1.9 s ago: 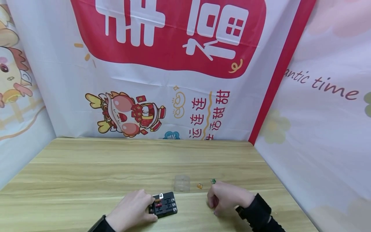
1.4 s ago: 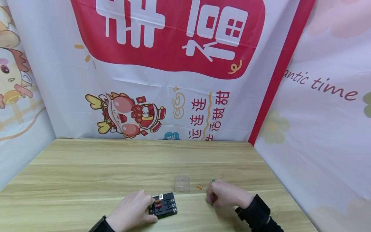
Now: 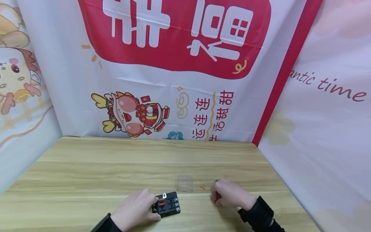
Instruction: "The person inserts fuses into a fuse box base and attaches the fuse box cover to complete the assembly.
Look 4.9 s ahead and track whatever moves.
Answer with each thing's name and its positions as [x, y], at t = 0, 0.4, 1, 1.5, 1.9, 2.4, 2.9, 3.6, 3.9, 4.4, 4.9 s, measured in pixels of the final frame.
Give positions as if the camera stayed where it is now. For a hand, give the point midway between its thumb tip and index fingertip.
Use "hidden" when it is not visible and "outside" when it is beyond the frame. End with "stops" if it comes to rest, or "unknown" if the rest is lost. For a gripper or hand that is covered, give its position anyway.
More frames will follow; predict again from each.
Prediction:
orange blade fuse: hidden hidden hidden [210, 196] [208, 195] [205, 191] [201, 193] [192, 192] [180, 196] [166, 205] [160, 208]
right hand: [214, 201] [214, 201] [211, 198] [209, 194] [206, 193] [202, 192] [198, 192] [189, 192] [179, 195] [165, 204] [159, 208]

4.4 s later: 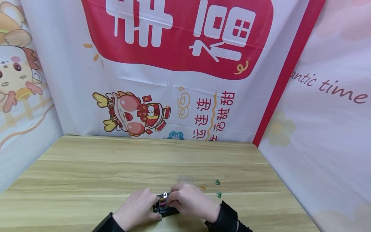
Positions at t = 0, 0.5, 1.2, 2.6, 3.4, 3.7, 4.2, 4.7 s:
right hand: [166, 204] [161, 208] [160, 210] [161, 210] [162, 211] [162, 210] [165, 211] [161, 209]

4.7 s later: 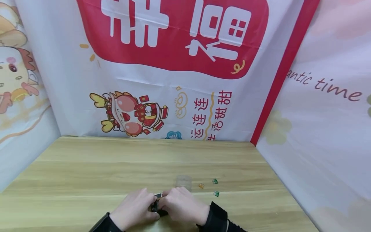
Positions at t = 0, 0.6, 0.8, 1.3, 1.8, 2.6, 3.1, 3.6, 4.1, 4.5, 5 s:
right hand: [159, 209] [158, 207] [157, 208] [158, 208] [158, 209] [158, 209] [163, 200] [178, 180] unknown

